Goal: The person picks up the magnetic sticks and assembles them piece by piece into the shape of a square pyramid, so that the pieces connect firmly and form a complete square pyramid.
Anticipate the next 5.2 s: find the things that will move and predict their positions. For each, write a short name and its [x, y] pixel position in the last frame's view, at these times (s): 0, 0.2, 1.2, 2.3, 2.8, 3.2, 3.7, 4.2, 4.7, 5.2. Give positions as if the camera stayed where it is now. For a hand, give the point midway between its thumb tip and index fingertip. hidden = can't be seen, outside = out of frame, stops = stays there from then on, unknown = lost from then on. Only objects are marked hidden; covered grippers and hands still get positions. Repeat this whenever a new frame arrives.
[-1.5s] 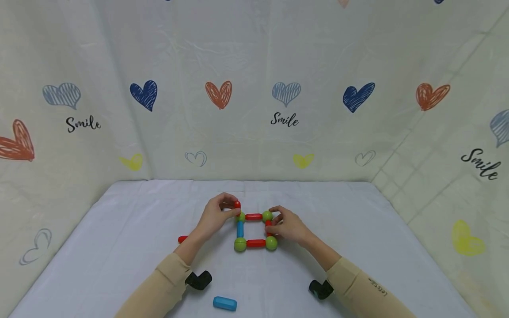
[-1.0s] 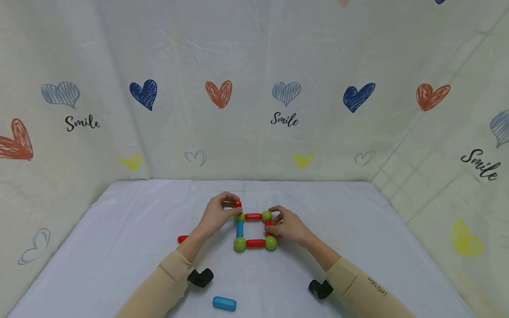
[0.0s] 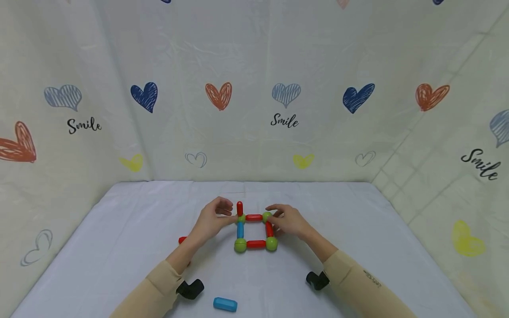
red magnetic stick: [239, 208] [241, 209] [253, 206] [257, 207] [264, 210] [267, 211] stops
light blue magnetic stick: [225, 305] [225, 305] [225, 305] [226, 311] [227, 310] [227, 302] [233, 270] [235, 246] [235, 228] [238, 215]
left hand: [241, 213] [242, 223] [238, 288] [237, 312] [238, 313] [238, 304] [240, 273] [243, 248] [243, 228] [246, 216]
right hand: [273, 216] [274, 218] [282, 230] [271, 224] [274, 225] stops

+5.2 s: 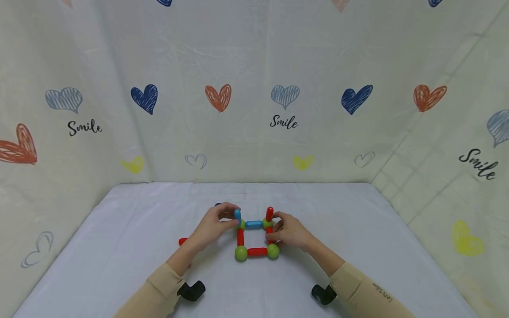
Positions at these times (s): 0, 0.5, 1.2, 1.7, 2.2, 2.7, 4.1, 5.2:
red magnetic stick: [270, 214] [270, 214] [269, 214] [273, 216] [276, 220] [276, 222] [275, 238] [275, 239]
light blue magnetic stick: [238, 216] [239, 215] [240, 215] [242, 215] [247, 212] [247, 212] [259, 212] [260, 213]
red magnetic stick: [182, 241] [182, 241] [182, 241] [182, 241] [182, 241] [182, 241] [189, 241] [203, 232]
left hand: [245, 217] [246, 214] [245, 213] [238, 215] [227, 221] [215, 225] [200, 244] [211, 234]
right hand: [275, 229] [275, 228] [275, 223] [277, 226] [279, 231] [279, 232] [283, 238] [268, 225]

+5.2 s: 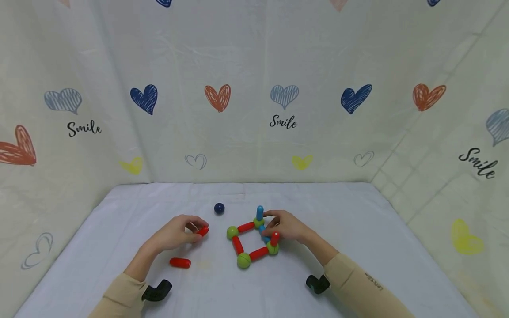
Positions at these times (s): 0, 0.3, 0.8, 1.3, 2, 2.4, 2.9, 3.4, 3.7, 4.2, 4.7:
red magnetic stick: [275, 239] [274, 241] [274, 244] [274, 245] [274, 246] [274, 246] [274, 246] [265, 252] [261, 254] [260, 254] [251, 253]
light blue magnetic stick: [260, 213] [262, 214] [266, 215] [268, 216] [268, 216] [268, 216] [269, 216] [276, 223] [277, 226] [277, 228] [279, 234]
red magnetic stick: [203, 232] [209, 227] [220, 221] [229, 214] [238, 217] [238, 218] [239, 218] [246, 213] [249, 212] [251, 213] [259, 212]
left hand: [211, 234] [218, 229] [228, 221] [237, 215] [245, 216] [242, 217] [230, 225] [212, 240] [202, 255] [193, 267] [191, 268]
right hand: [268, 225] [269, 227] [273, 229] [274, 230] [274, 231] [274, 231] [274, 225] [279, 234] [279, 232] [279, 238] [282, 244]

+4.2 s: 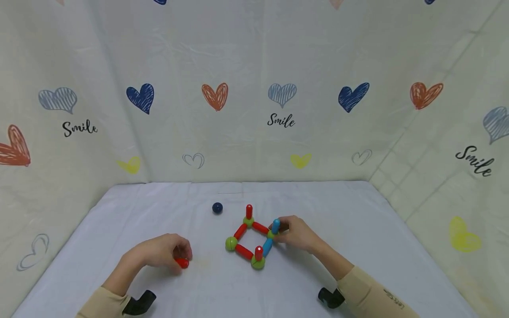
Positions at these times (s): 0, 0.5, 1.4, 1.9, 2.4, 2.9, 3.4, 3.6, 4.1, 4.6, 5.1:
red magnetic stick: [258, 254] [249, 252] [240, 251] [241, 251] [237, 248] stops
light blue magnetic stick: [275, 227] [277, 233] [275, 242] [274, 241] [272, 243] stops
red magnetic stick: [249, 212] [257, 212] [263, 214] stops
red magnetic stick: [181, 262] [181, 262] [196, 248] [206, 238] [216, 224] [224, 214] [233, 213] stops
left hand: [191, 267] [189, 268] [204, 251] [215, 240] [225, 225] [234, 216] [242, 212] [244, 214] [247, 215] [238, 214] [241, 236]
right hand: [277, 236] [280, 243] [277, 229] [270, 227] [271, 228] [271, 229] [271, 229] [270, 228] [270, 229] [277, 230] [276, 240]

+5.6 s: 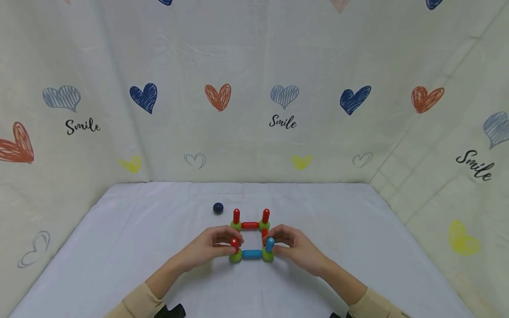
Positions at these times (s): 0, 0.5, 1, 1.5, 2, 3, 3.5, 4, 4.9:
red magnetic stick: [235, 245] [237, 243] [239, 241] stops
light blue magnetic stick: [270, 245] [268, 243] [263, 240] stops
red magnetic stick: [266, 216] [266, 216] [266, 216] [266, 216] [266, 216] [266, 215] [264, 216] [261, 219] [259, 224]
red magnetic stick: [236, 216] [236, 216] [236, 216] [236, 216] [236, 216] [236, 215] [237, 215] [242, 220] [245, 224]
left hand: [245, 244] [246, 243] [249, 239] [254, 238] [255, 239] [243, 213] [246, 215] [251, 219] [254, 225]
right hand: [276, 243] [273, 241] [268, 237] [265, 236] [264, 237] [273, 215] [271, 216] [267, 220] [264, 224]

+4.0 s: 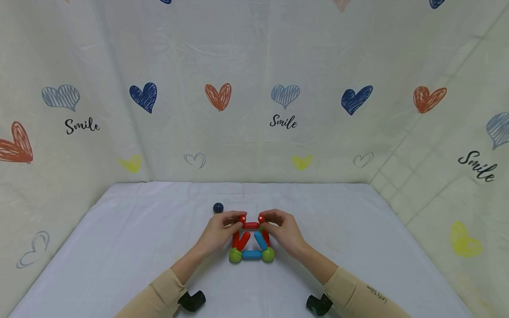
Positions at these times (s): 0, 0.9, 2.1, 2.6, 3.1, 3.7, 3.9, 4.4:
dark blue magnetic ball: [218, 208] [218, 208] [218, 208] [218, 208] [221, 210] [233, 214] [241, 216] [252, 223]
left hand: [251, 220] [255, 225] [225, 207] [230, 210] [232, 212] [242, 215] [250, 217] [262, 224]
right hand: [267, 220] [265, 225] [276, 228] [273, 232] stops

